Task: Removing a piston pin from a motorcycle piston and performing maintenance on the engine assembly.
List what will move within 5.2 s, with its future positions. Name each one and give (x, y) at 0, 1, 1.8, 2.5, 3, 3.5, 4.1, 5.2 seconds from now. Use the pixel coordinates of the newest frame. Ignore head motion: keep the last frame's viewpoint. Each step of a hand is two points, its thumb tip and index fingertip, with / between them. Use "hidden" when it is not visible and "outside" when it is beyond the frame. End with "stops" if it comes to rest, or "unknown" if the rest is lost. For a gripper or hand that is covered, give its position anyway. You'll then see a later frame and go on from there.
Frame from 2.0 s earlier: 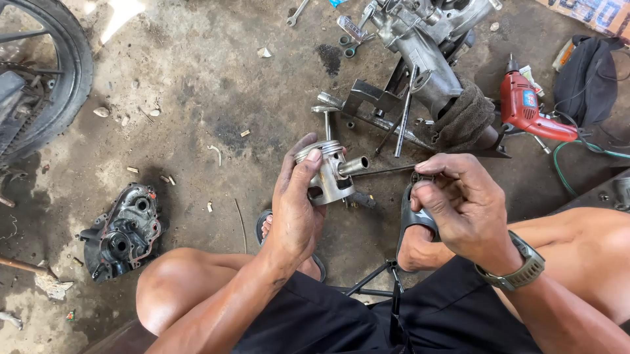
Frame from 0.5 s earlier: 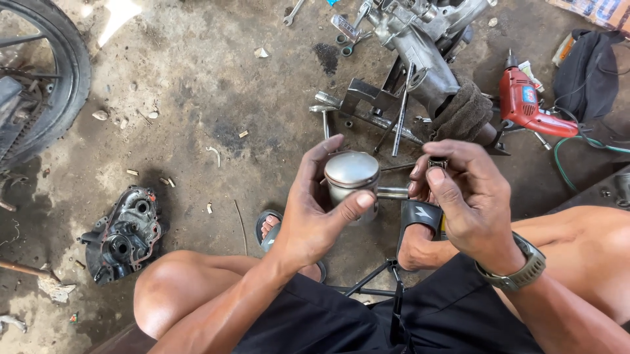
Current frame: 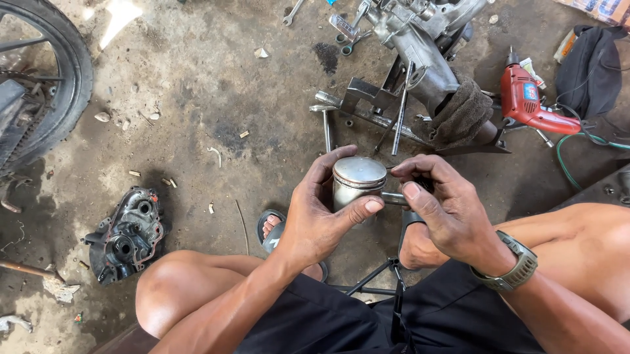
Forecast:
silver piston: (358, 184) (359, 187) (352, 189) (361, 191) (358, 198) (361, 193) (368, 188) (361, 186)
steel piston pin: (395, 199) (393, 188) (385, 193) (387, 191) (386, 192) (389, 191) (396, 188) (406, 188)
left hand: (377, 203)/(356, 150) (344, 181)/(346, 143) (366, 191)/(345, 149) (347, 169)/(362, 158) (337, 161)/(364, 181) (360, 189)/(356, 143) (385, 220)/(357, 150) (373, 206)/(359, 154)
right hand: (409, 187)/(396, 173) (391, 186)/(377, 185) (388, 187)/(369, 187) (405, 180)/(392, 203) (404, 178)/(403, 210) (402, 182)/(396, 200) (399, 188)/(396, 208) (403, 194)/(397, 184)

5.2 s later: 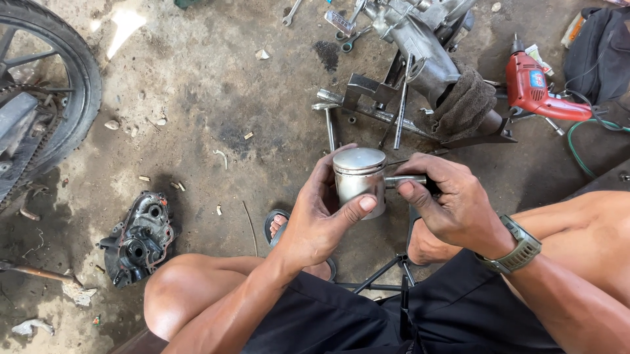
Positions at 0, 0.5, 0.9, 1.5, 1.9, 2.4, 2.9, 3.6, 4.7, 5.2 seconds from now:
silver piston: (359, 181) (339, 170) (371, 166) (389, 164) (380, 167) (381, 171) (379, 177) (502, 196) outside hidden
steel piston pin: (405, 181) (419, 161) (416, 185) (438, 182) (424, 193) (422, 192) (413, 197) hidden hidden hidden
left hand: (371, 200)/(357, 150) (350, 183)/(341, 142) (365, 176)/(377, 142) (387, 173)/(391, 129) (400, 185)/(382, 140) (391, 188)/(377, 141) (388, 192)/(377, 152) (484, 224)/(475, 142) outside outside
right hand: (402, 188)/(396, 178) (415, 169)/(412, 155) (419, 184)/(408, 180) (398, 193)/(402, 155) (383, 205)/(394, 165) (386, 202)/(390, 162) (388, 208)/(384, 173) (505, 262)/(518, 204) outside outside

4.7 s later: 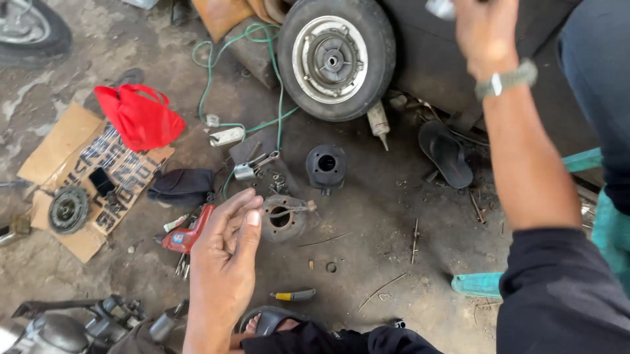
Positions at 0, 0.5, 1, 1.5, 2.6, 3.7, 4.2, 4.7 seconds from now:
steel piston pin: hidden hidden hidden hidden (258, 180) (268, 182) (268, 182) (203, 195)
left hand: (255, 214)/(256, 192) (255, 199)/(252, 169) (48, 325)/(75, 301) outside (115, 337)/(123, 317) (197, 244)/(200, 236) (190, 247)/(194, 240) (82, 262)/(147, 239)
right hand: (434, 11)/(435, 23) outside (320, 38)/(325, 37) outside (257, 184)/(254, 181) (274, 181)/(269, 179) (275, 184)/(269, 180) (181, 169)/(173, 168)

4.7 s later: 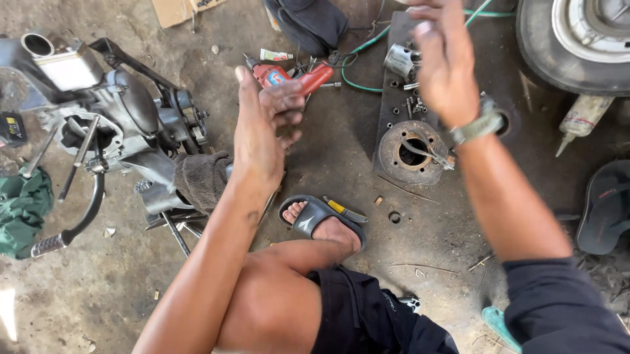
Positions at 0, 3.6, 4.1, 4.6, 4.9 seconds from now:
left hand: (238, 76)/(305, 90) (108, 250)/(62, 235) (106, 253)/(59, 238) stops

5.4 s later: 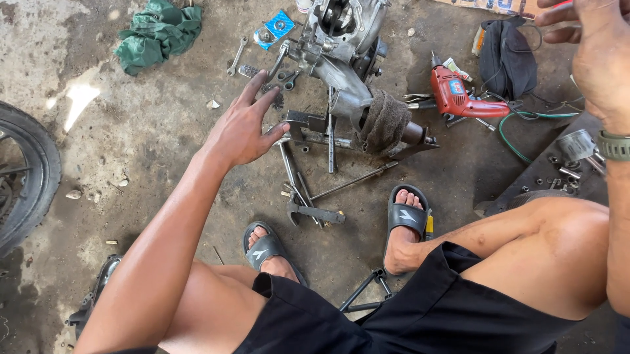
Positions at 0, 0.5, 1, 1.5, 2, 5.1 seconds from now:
right hand: outside outside outside/(535, 1) outside/(526, 5) outside/(512, 11) unknown

